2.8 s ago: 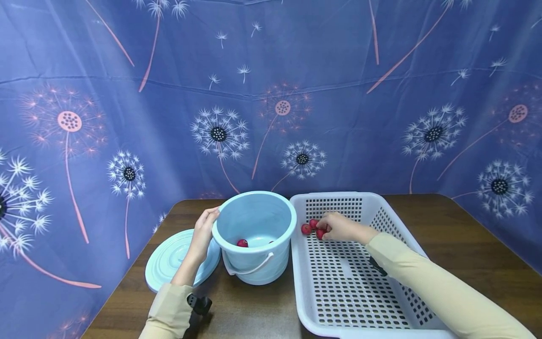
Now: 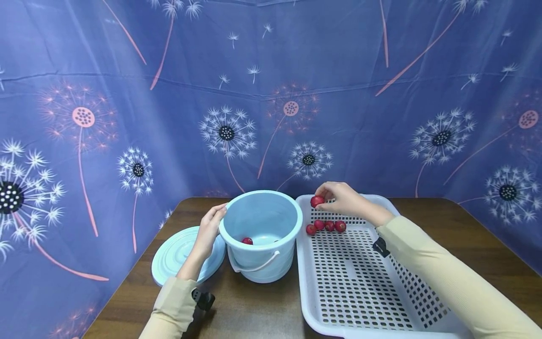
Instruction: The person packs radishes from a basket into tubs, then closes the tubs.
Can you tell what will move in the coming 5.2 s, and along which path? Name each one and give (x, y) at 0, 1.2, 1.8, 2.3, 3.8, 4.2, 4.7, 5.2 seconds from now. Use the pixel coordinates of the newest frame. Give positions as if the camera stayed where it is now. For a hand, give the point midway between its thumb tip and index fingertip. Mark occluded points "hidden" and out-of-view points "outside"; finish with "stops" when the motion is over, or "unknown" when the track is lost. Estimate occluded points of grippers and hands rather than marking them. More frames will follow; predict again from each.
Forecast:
red radish: (318, 202) (279, 195) (266, 202) (256, 203) (257, 245) stops
right hand: (322, 204) (283, 197) (269, 203) (260, 205) (259, 209) (259, 207) (265, 205) (288, 202)

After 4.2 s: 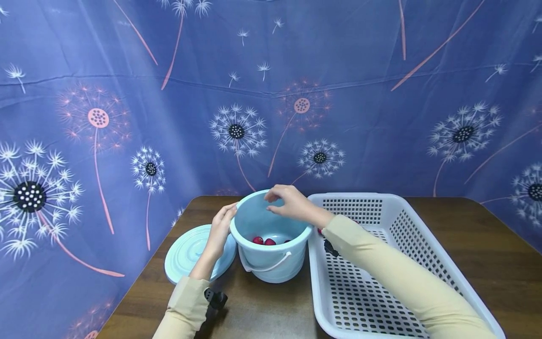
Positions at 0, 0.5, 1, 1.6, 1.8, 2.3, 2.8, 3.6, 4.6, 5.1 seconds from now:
right hand: (270, 206) (276, 204) (300, 200) (327, 199) (336, 201) (352, 204) (357, 213) (355, 225) (364, 234) (365, 237)

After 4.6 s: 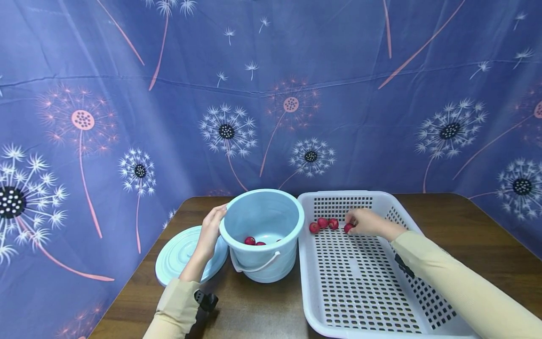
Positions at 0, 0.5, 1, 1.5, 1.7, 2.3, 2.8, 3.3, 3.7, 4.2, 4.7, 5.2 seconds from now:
red radish: (348, 228) (350, 230) (349, 229) (343, 221) (342, 216) (337, 202) (325, 195) (307, 192) (291, 194) (270, 199) (257, 203) (251, 207)
right hand: (355, 232) (356, 235) (355, 235) (349, 225) (348, 220) (341, 206) (331, 198) (312, 195) (296, 196) (276, 201) (263, 206) (256, 211)

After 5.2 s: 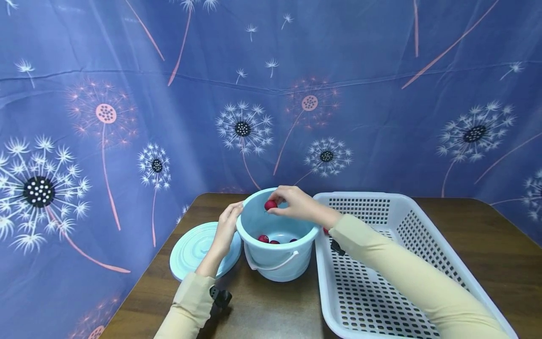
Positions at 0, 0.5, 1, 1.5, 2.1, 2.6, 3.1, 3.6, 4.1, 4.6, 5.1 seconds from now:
red radish: (271, 205) (287, 238) stops
right hand: (272, 210) (273, 206) (275, 207) (277, 200) (310, 195) (337, 199) (347, 209) (349, 218) (354, 226) (358, 232) (358, 235)

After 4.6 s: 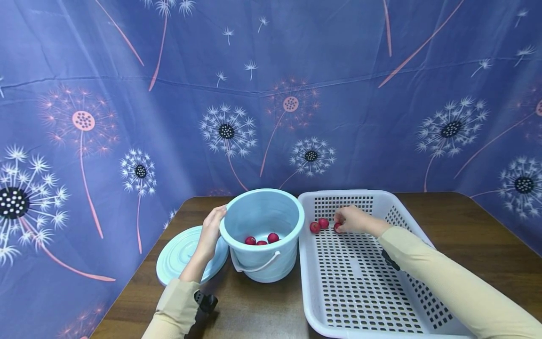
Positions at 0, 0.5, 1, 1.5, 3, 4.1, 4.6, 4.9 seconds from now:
red radish: (338, 227) (338, 229) (339, 230) (338, 219) (312, 189) (271, 193) (260, 199) (255, 203)
right hand: (343, 230) (343, 232) (345, 234) (343, 224) (316, 191) (274, 195) (262, 202) (257, 205)

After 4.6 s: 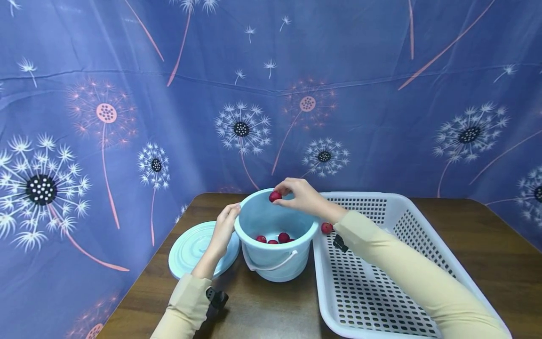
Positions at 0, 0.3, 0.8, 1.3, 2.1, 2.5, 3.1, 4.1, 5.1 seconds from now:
red radish: (275, 197) (270, 201) (270, 205) (274, 234) stops
right hand: (279, 199) (274, 202) (272, 207) (274, 205) (279, 198) (301, 196) (327, 200) (339, 219) (345, 231)

